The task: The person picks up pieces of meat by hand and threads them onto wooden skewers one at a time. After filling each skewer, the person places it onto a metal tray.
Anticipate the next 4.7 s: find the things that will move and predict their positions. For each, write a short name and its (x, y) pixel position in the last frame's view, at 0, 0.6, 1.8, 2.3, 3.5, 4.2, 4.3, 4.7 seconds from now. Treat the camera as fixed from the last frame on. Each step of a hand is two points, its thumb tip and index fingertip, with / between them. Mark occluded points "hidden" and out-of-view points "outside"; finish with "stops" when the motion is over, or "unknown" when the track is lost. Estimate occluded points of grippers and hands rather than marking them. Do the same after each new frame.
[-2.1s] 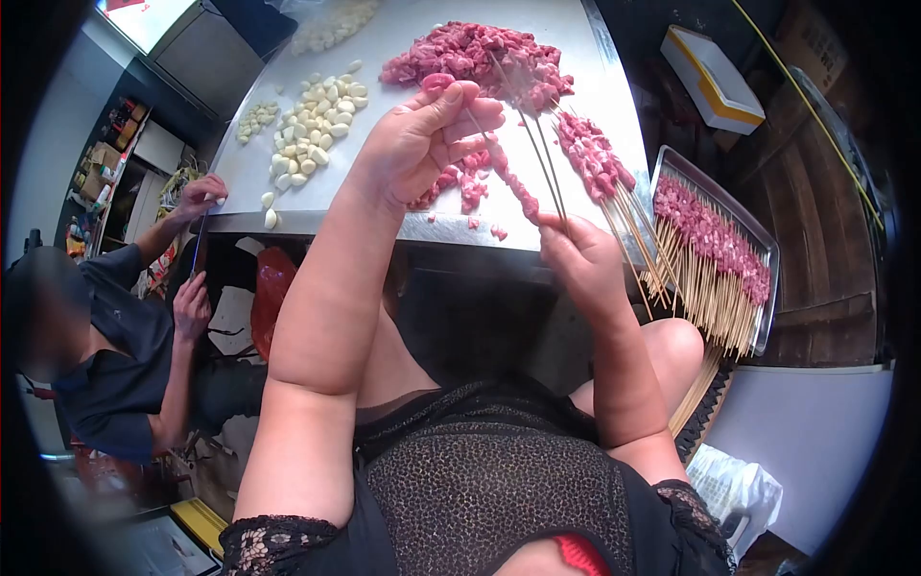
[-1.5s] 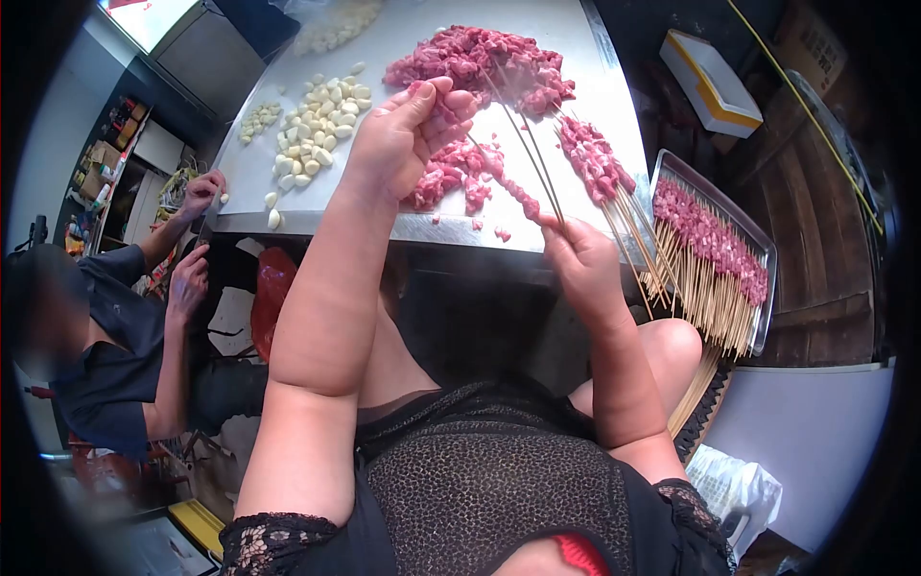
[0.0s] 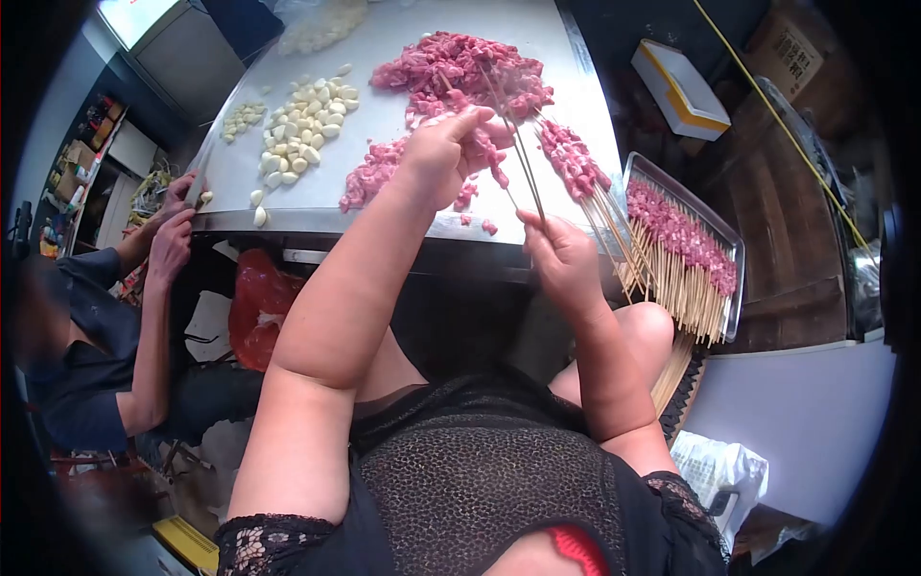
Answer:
wooden skewer: (494, 161) (592, 174) hidden hidden hidden hidden hidden hidden
wooden skewer: (515, 144) hidden (534, 142) (531, 148) (485, 152) (495, 156) (498, 158) (508, 156)
wooden skewer: (521, 143) hidden (538, 142) (535, 148) (492, 147) (531, 149) (533, 145) (539, 143)
piece of raw meat: hidden hidden (438, 111) (443, 93) (433, 83) (441, 85) (444, 88) (464, 94)
left hand: (482, 110)/(501, 122) (382, 70)/(380, 67) (436, 133)/(428, 135) (440, 104)/(456, 93) (431, 86)/(450, 83) (442, 90)/(459, 88) (448, 92)/(465, 91) (471, 102)/(490, 105)
right hand: (531, 233)/(523, 216) (624, 220)/(622, 214) (549, 200)/(533, 210) (548, 216)/(543, 204) (533, 223)/(532, 213) (540, 217)/(536, 207) (542, 217)/(536, 203) (544, 214)/(537, 199)

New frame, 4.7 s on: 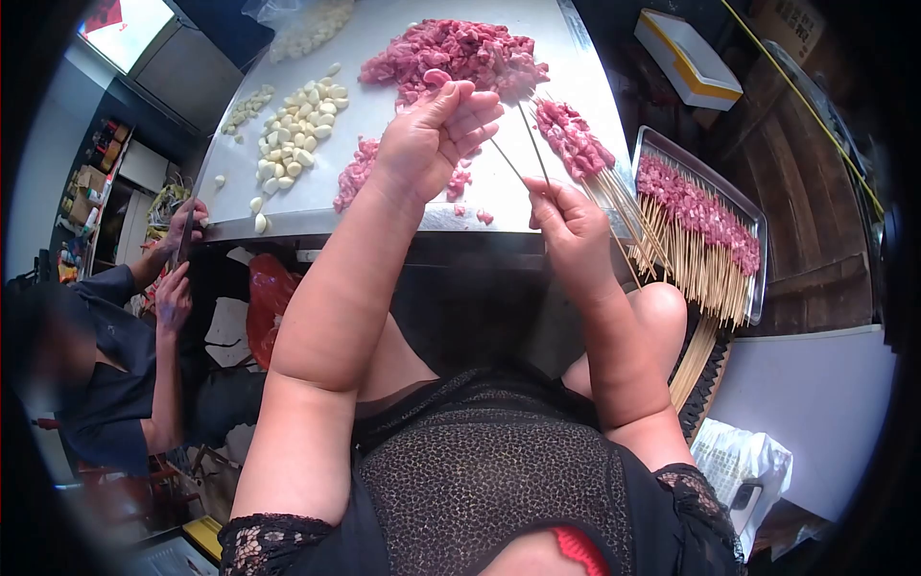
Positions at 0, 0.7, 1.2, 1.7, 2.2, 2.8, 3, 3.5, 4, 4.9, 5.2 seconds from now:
wooden skewer: (492, 140) (489, 137) (491, 131) (523, 118) (509, 115) (480, 141) (487, 137) (488, 129) (469, 136) (471, 137) (476, 139)
wooden skewer: (525, 122) (524, 123) (532, 106) (568, 99) (556, 99) (516, 123) (524, 124) (531, 119) (510, 124) stops
piece of raw meat: (437, 79) (448, 91) (484, 114) (532, 139) (525, 143) (500, 164) (506, 161) (512, 157) (499, 167) (493, 163) (494, 160)
piece of raw meat: hidden hidden hidden hidden hidden (438, 88) (453, 85) (438, 86) (413, 90) (429, 92) (444, 99)
left hand: (447, 87)/(468, 88) (428, 78)/(454, 75) (465, 94)/(489, 92) (456, 82)/(468, 83) (407, 117)/(389, 121) (420, 97)/(421, 68) (435, 98)/(444, 69) (430, 84)/(428, 68) (406, 79)/(419, 78) (425, 86)/(423, 74) (437, 88)/(438, 75)
right hand: (537, 199)/(529, 183) (538, 199)/(530, 179) (525, 194)/(510, 178) (557, 186)/(545, 169) (553, 188)/(541, 172) (535, 202)/(525, 184) (540, 201)/(529, 184) (546, 197)/(537, 178) (536, 203)/(524, 188) (528, 203)/(518, 186) (526, 201)/(516, 185)

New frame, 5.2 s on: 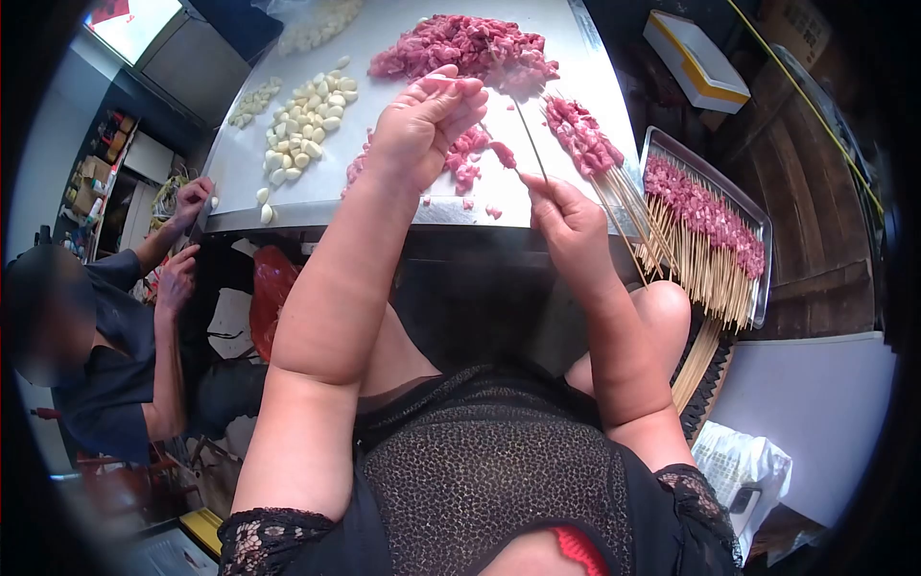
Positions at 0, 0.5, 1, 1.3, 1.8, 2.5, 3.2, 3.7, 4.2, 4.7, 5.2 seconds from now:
wooden skewer: (486, 132) (489, 131) (492, 132) (490, 132) (492, 121) (532, 91) (515, 107) (468, 131) (466, 132) (471, 132) (477, 134)
wooden skewer: (524, 120) (531, 119) (531, 120) (535, 121) (532, 115) (582, 95) (564, 119) (506, 123) (507, 126) (505, 122) (512, 120)
piece of raw meat: (504, 154) (510, 153) (513, 154) (507, 154) (504, 138) (550, 121) (533, 136) (498, 159) stops
piece of raw meat: (455, 92) (449, 89) (458, 95) (458, 97) (486, 113) (532, 87) (514, 104) (476, 137) stops
piece of raw meat: hidden hidden hidden hidden hidden hidden (439, 90) (409, 68) (399, 64) (412, 65) (410, 64)
left hand: (448, 81)/(449, 69) (430, 71)/(440, 66) (438, 80)/(450, 79) (442, 81)/(455, 77) (483, 103)/(496, 101) (470, 98)/(468, 94) (438, 90)/(441, 86) (405, 67)/(415, 71) (387, 66)/(405, 62) (401, 70)/(417, 63) (414, 73)/(440, 71)
right hand: (535, 196)/(525, 179) (545, 195)/(534, 176) (548, 193)/(538, 176) (541, 194)/(528, 180) (534, 184)/(522, 166) (577, 182)/(567, 161) (570, 189)/(558, 170) (541, 204)/(529, 189) (540, 205)/(530, 186) (538, 205)/(529, 184) (537, 201)/(523, 182)

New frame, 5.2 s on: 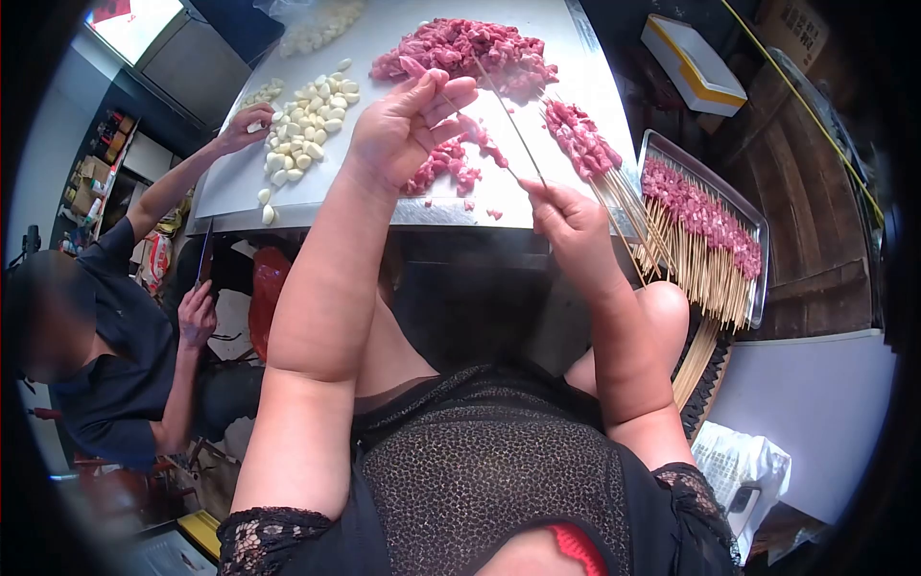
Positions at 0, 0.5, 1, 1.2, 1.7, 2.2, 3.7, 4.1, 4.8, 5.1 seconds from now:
wooden skewer: (479, 137) (472, 132) (460, 133) (466, 130) (528, 92) (538, 98) (526, 105) (498, 115) (473, 141) (473, 137)
wooden skewer: (514, 124) (513, 122) (511, 120) (516, 123) (583, 99) (593, 103) (577, 105) (555, 123) (515, 131) (516, 127)
piece of raw meat: (498, 157) (495, 157) (480, 160) (480, 154) (546, 125) (555, 131) (543, 137) (520, 147) (502, 169) (502, 165)
piece of raw meat: (479, 137) (476, 135) (464, 137) (467, 133) (531, 97) (542, 105) (529, 111) (503, 121) (480, 147) (480, 143)
piece of raw meat: (414, 68) (418, 70) (426, 82) (446, 97) (518, 70) (528, 80) (518, 92) (480, 91) (457, 126) (460, 123)
piece of raw meat: hidden hidden hidden hidden hidden hidden (457, 157) (426, 96) (421, 81) (430, 82)
left hand: (418, 76)/(443, 75) (397, 67)/(427, 55) (401, 67)/(426, 56) (420, 75)/(441, 65) (459, 92)/(464, 84) (480, 126)/(479, 122) (448, 170)/(448, 168) (417, 84)/(428, 77) (395, 74)/(418, 71) (407, 74)/(430, 72)
right hand: (538, 203)/(524, 184) (534, 202)/(520, 185) (516, 209)/(501, 194) (514, 203)/(498, 187) (571, 184)/(558, 167) (581, 189)/(568, 172) (572, 191)/(559, 174) (555, 198)/(542, 183) (546, 212)/(534, 199) (542, 210)/(529, 191)

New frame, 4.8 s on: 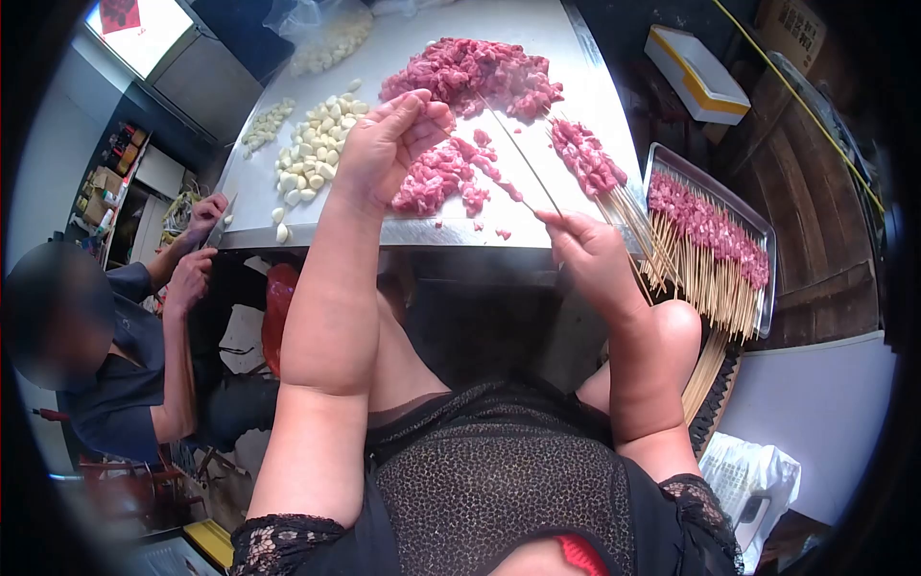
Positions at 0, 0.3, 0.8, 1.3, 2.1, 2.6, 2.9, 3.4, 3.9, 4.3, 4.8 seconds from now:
wooden skewer: (481, 163) (480, 159) (489, 152) (487, 153) (486, 159) (495, 148) (490, 160) (602, 160) hidden hidden hidden
wooden skewer: (521, 153) (522, 149) (540, 146) (534, 148) (532, 151) (542, 145) (523, 150) (542, 133) (564, 112) (516, 155) (489, 157)
piece of raw meat: (488, 168) (488, 165) (493, 154) (491, 159) (489, 161) (501, 154) (495, 164) hidden hidden hidden hidden
piece of raw meat: (465, 148) (467, 146) (479, 139) (476, 141) (474, 146) (488, 140) hidden hidden hidden hidden hidden
piece of raw meat: (429, 105) (438, 106) (457, 110) (448, 105) (436, 102) (473, 120) (478, 141) hidden hidden hidden hidden
piece of raw meat: hidden hidden hidden hidden hidden hidden hidden hidden (483, 149) (456, 110) (439, 109)
left hand: (404, 98)/(426, 94) (415, 99)/(437, 96) (422, 95)/(467, 102) (429, 97)/(443, 90) (414, 94)/(431, 87) (452, 104)/(479, 105) (461, 112)/(488, 114) (405, 82)/(422, 81) (483, 154)/(478, 145) (444, 106)/(461, 109) (432, 104)/(448, 106)
right hand: (552, 232)/(541, 219) (549, 229)/(536, 211) (549, 222)/(537, 207) (545, 224)/(534, 209) (543, 226)/(532, 210) (554, 222)/(542, 204) (543, 225)/(533, 208) (640, 202)/(638, 185) (579, 183)/(574, 166) (563, 215)/(556, 209) (547, 222)/(537, 200)

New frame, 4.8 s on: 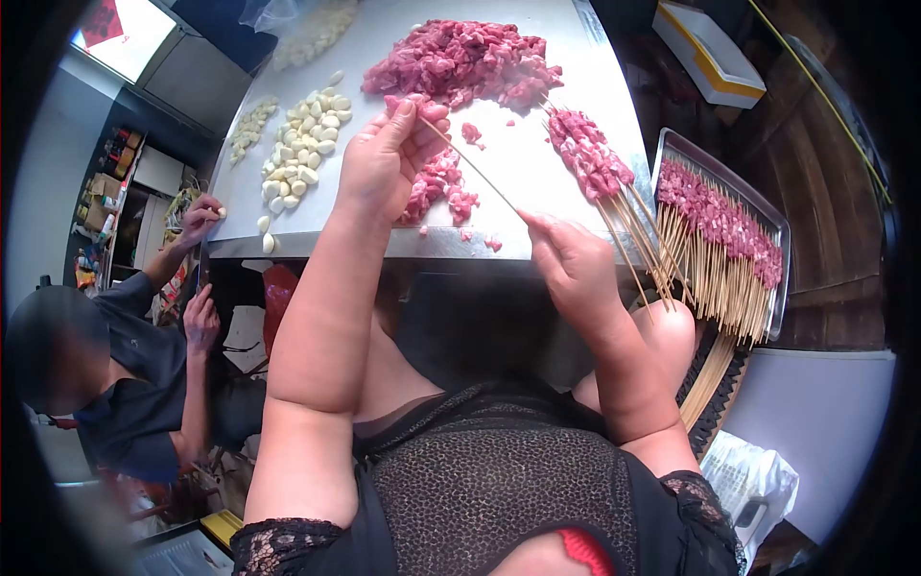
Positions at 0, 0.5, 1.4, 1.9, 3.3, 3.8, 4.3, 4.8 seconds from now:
wooden skewer: (472, 164) (461, 167) (471, 201) (522, 276) (455, 172) (441, 162) (463, 163) (464, 160)
piece of raw meat: (414, 109) (407, 117) (415, 112) (530, 167) (381, 98) (375, 116) (393, 114) (408, 116)
left hand: (405, 105)/(424, 105) (394, 115)/(417, 113) (424, 120)/(442, 111) (545, 195)/(550, 173) (401, 103)/(409, 91) (343, 94)/(369, 92) (368, 93)/(390, 91) (388, 97)/(408, 89)
right hand: (539, 238)/(528, 213) (526, 236)/(515, 214) (531, 221)/(522, 203) (556, 191)/(554, 184) (499, 266)/(502, 222) (525, 242)/(514, 218) (551, 235)/(543, 215) (536, 235)/(525, 213)

